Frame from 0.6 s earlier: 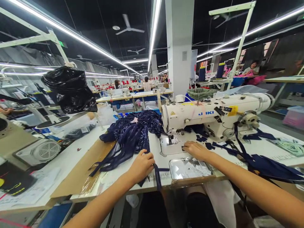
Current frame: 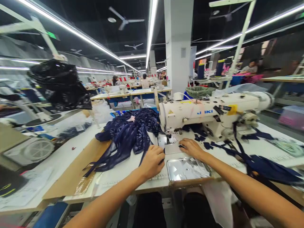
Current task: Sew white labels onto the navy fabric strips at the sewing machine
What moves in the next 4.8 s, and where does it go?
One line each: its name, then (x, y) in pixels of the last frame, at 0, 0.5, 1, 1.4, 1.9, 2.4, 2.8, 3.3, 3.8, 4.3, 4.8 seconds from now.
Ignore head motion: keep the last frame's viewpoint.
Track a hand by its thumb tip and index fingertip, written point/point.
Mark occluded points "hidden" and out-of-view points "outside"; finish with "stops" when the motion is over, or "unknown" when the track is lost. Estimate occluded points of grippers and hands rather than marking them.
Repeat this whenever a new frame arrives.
navy mesh fabric strip: (146, 149) (151, 154) (149, 156) (149, 153) (149, 153) (149, 153) (149, 151) (148, 152) (148, 152) (149, 152) (147, 147)
small navy fabric tab: hidden hidden (172, 144) (172, 142) (172, 143) (172, 142) (171, 144) (171, 143) (171, 143) (172, 142) (168, 140)
left hand: (163, 159)/(162, 163) (171, 153)/(170, 152) (171, 158)/(171, 155) (170, 154)/(173, 151) (168, 154)/(172, 152) (166, 153)/(172, 152) (168, 151)/(172, 151) (169, 149)/(172, 146) (170, 148)/(172, 145) (170, 147)/(172, 144) (161, 143)/(167, 143)
right hand: (182, 148)/(179, 146) (186, 150)/(180, 154) (173, 145)/(173, 146) (175, 141)/(175, 144) (173, 142)/(174, 144) (173, 142)/(174, 144) (174, 144)/(172, 146) (175, 141)/(170, 142) (175, 141)/(170, 141) (176, 140)/(169, 140) (172, 144)/(169, 142)

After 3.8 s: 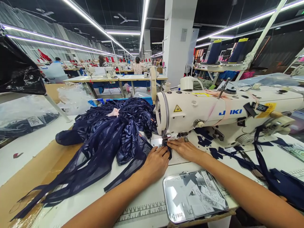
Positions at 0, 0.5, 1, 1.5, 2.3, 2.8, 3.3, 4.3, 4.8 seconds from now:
navy mesh fabric strip: (136, 163) (137, 164) (135, 157) (137, 158) (135, 156) (135, 156) (135, 153) (138, 146) (139, 146)
small navy fabric tab: (168, 149) (169, 148) (164, 145) stops
left hand: (167, 159)/(170, 154) (168, 157)/(170, 152) (155, 151)/(163, 150) (160, 154)/(166, 150) (156, 156)/(165, 151) (152, 153)/(164, 146) (156, 148)/(159, 145) (154, 144)/(162, 140) (155, 142)/(162, 140)
right hand: (174, 147)/(166, 146) (175, 146)/(166, 144) (170, 152)/(166, 149) (172, 149)/(166, 150) (170, 151)/(166, 150) (171, 151)/(166, 147) (167, 140)/(164, 141) (169, 144)/(169, 146) (168, 142)/(168, 144)

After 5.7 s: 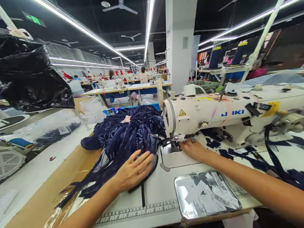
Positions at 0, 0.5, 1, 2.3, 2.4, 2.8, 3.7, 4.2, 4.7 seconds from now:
navy mesh fabric strip: (145, 174) (152, 158) (154, 142) (159, 146) (159, 147) (159, 147) stops
left hand: (145, 168)/(152, 167) (164, 177)/(160, 184) (171, 156)/(172, 163) (171, 170)/(177, 164) (170, 170)/(177, 164) (171, 168)/(176, 166) (175, 164)/(179, 158) (176, 160)/(179, 156) (175, 159)/(179, 152)
right hand: (184, 147)/(181, 149) (153, 147)/(153, 142) (211, 139)/(209, 141) (178, 150)/(177, 154) (177, 150)/(177, 154) (178, 151)/(178, 154) (182, 151)/(176, 149) (184, 150)/(176, 148) (183, 149)/(175, 147)

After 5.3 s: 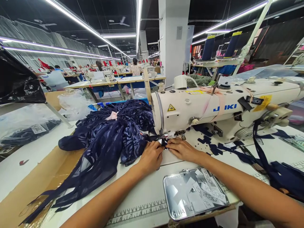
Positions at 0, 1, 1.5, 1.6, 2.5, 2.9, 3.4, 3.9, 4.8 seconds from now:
left hand: (160, 152)/(165, 149) (154, 156)/(165, 150) (153, 152)/(164, 148) (151, 150)/(164, 147) (154, 145)/(161, 139) (154, 145)/(162, 139) (155, 143)/(162, 139) (154, 153)/(160, 147) (88, 164)/(106, 154)
right hand: (170, 148)/(165, 149) (170, 151)/(166, 150) (169, 151)/(166, 148) (170, 149)/(166, 147) (169, 143)/(166, 143) (169, 143)/(167, 145) (168, 142)/(167, 143) (168, 142)/(167, 142) (168, 156)/(168, 162)

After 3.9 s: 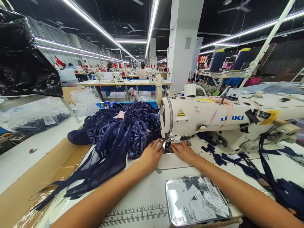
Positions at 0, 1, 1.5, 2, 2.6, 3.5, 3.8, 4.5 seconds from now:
bundle of navy garment pieces: (119, 128) (119, 128) (117, 132) (89, 148) (91, 134) (98, 136) stops
navy mesh fabric strip: hidden hidden hidden hidden (139, 172) hidden hidden (154, 154)
small navy fabric tab: hidden hidden hidden hidden hidden hidden (209, 145) (180, 153)
left hand: (158, 155)/(164, 150) (97, 157)/(114, 150) (133, 217)/(131, 218) (152, 171)/(153, 173) (125, 164)/(144, 161) unknown
right hand: (172, 146)/(170, 146) (172, 159)/(171, 166) (135, 154)/(136, 143) (130, 134)/(129, 140) (157, 168)/(151, 157) (220, 173)/(218, 174) (204, 156)/(203, 157) (179, 155)/(179, 155)

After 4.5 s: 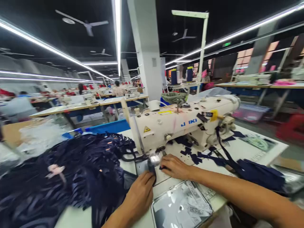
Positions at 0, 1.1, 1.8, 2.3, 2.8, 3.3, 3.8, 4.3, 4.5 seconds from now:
navy mesh fabric strip: (135, 179) (129, 184) (130, 183) (130, 182) (130, 181) (129, 181) (128, 182) (122, 184) (123, 185)
small navy fabric tab: (161, 167) (155, 171) (155, 169) (154, 170) (154, 168) (154, 165) (153, 164) (149, 165) (150, 165)
left hand: (149, 187)/(156, 179) (150, 193)/(157, 185) (149, 192)/(156, 186) (151, 188)/(156, 181) (152, 183)/(155, 176) (153, 179)/(156, 171) (149, 180)/(156, 173) (145, 175)/(152, 170) (145, 178)/(153, 170)
right hand: (161, 170)/(161, 170) (157, 166)/(157, 168) (156, 168)/(157, 170) (157, 170)/(155, 172) (158, 165)/(153, 166) (160, 165)/(153, 164) (159, 165)/(152, 163) (156, 168)/(151, 170) (157, 168)/(152, 171)

